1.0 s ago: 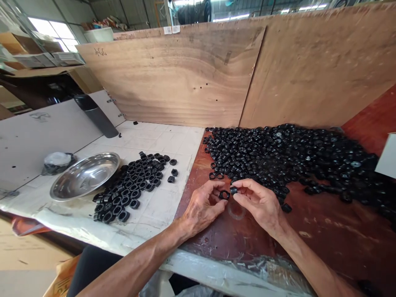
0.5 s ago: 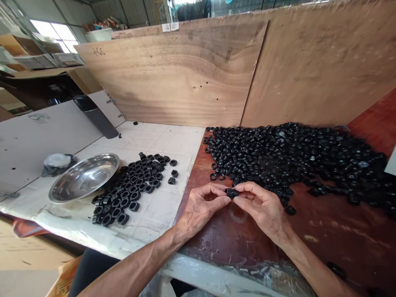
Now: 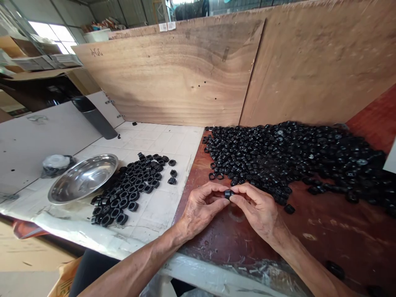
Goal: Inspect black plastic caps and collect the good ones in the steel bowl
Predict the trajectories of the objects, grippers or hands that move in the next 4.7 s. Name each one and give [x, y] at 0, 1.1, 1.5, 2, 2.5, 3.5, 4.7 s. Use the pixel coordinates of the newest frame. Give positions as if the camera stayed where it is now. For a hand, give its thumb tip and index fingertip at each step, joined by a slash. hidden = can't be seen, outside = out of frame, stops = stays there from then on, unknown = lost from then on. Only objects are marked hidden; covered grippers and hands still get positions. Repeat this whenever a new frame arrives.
black plastic ring: [227, 194] [225, 194] [226, 197] hidden hidden [185, 187] [185, 187]
black plastic ring: [212, 176] [212, 176] [212, 176] [212, 176] [210, 187] [217, 187] [218, 185]
black plastic cap: hidden hidden hidden [235, 184] [232, 192] [222, 186] [223, 185]
left hand: [229, 201]/[229, 193] [227, 198]/[226, 192] [225, 202]/[228, 195] [192, 187]/[195, 186] [209, 189]/[211, 186] [218, 195]/[218, 186] [219, 193]/[220, 186]
right hand: [233, 196]/[232, 195] [231, 202]/[234, 204] [228, 197]/[229, 200] [240, 189]/[237, 183] [231, 190]/[230, 189] [221, 189]/[222, 187] [224, 188]/[223, 184]

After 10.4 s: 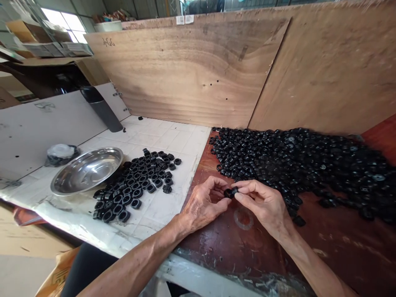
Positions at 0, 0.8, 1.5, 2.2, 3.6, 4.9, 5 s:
black plastic ring: [228, 193] [231, 193] [231, 192] [228, 192] [175, 190] stops
black plastic ring: hidden hidden hidden hidden [219, 194] [222, 183] [222, 185]
left hand: [230, 200]/[227, 188] [228, 201]/[232, 190] [230, 198]/[231, 189] [228, 196]/[230, 190] [219, 202]/[220, 190] [220, 185]/[222, 180] [220, 188]/[224, 181]
right hand: [236, 195]/[240, 197] [237, 196]/[234, 192] [237, 198]/[233, 189] [233, 198]/[232, 195] [248, 200]/[247, 195] [241, 199]/[237, 200] [241, 199]/[236, 198]

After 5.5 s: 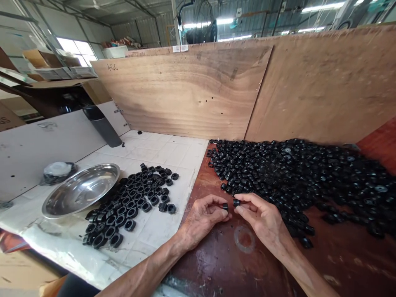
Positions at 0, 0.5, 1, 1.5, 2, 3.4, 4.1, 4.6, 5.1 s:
black plastic ring: [225, 206] [228, 207] [229, 207] [229, 207] [226, 205] [148, 233] stops
black plastic cap: [237, 203] [233, 206] [232, 207] [233, 207] [228, 206] hidden hidden hidden hidden
black plastic ring: hidden hidden hidden hidden hidden hidden [235, 217] [230, 212] [232, 206]
black plastic cap: hidden hidden hidden hidden hidden hidden [250, 210] [247, 215] [237, 207]
left hand: [229, 213]/[227, 206] [230, 212]/[229, 206] [231, 213]/[229, 204] [231, 213]/[230, 205] [225, 210]/[226, 203] [204, 215]/[206, 214] [234, 225]/[237, 214] [230, 215]/[231, 206] [233, 211]/[233, 203]
right hand: [238, 207]/[234, 198] [236, 209]/[233, 205] [233, 210]/[232, 205] [236, 212]/[232, 206] [230, 214]/[238, 225] [277, 211]/[273, 208] [258, 212]/[250, 211] [249, 217]/[244, 217] [235, 210]/[234, 206]

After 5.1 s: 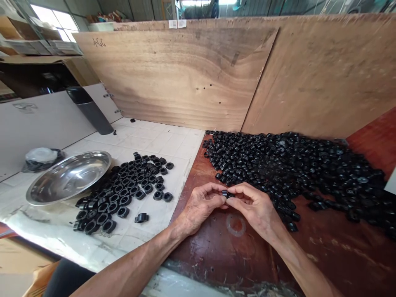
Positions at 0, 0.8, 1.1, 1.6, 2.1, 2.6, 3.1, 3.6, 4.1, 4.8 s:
black plastic ring: [225, 194] [225, 195] [224, 197] [223, 195] [211, 190] [215, 191] [221, 195] [223, 195] [230, 201] [224, 197]
black plastic cap: [230, 195] [228, 193] [225, 212] [219, 251] [193, 267] [222, 203] [227, 196] [228, 196] [234, 203] [228, 199]
left hand: [226, 199]/[226, 191] [228, 199]/[229, 192] [227, 200]/[227, 193] [225, 200]/[224, 192] [212, 194]/[212, 187] [218, 195]/[217, 190] [225, 200]/[224, 193] [226, 200]/[226, 192] [228, 207]/[231, 197] [224, 201]/[226, 193]
right hand: [228, 198]/[227, 194] [230, 196]/[230, 193] [234, 195]/[228, 204] [230, 193]/[230, 203] [193, 273]/[196, 236] [219, 207]/[218, 201] [227, 196]/[225, 189] [229, 198]/[226, 191] [235, 193]/[233, 197] [233, 194]/[237, 213]

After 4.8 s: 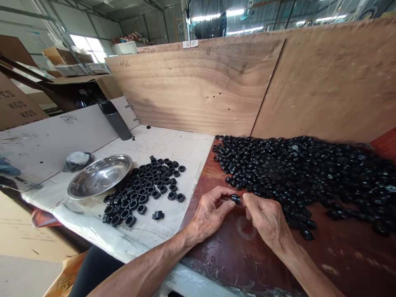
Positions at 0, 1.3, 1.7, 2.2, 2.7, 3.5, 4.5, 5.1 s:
small white plastic strip: hidden hidden hidden hidden hidden hidden [223, 165] [213, 167]
left hand: [235, 202]/[237, 195] [233, 201]/[235, 196] [199, 204]/[208, 202] [201, 170]/[203, 170] [226, 142]/[223, 137] [227, 156]/[228, 161] [213, 167]/[215, 167] [210, 161]/[209, 162]
right hand: [244, 196]/[247, 215] [235, 199]/[235, 200] [224, 217]/[221, 217] [239, 195]/[238, 187] [242, 193]/[241, 188] [242, 196]/[241, 193] [245, 194]/[244, 191] [245, 194]/[243, 193]

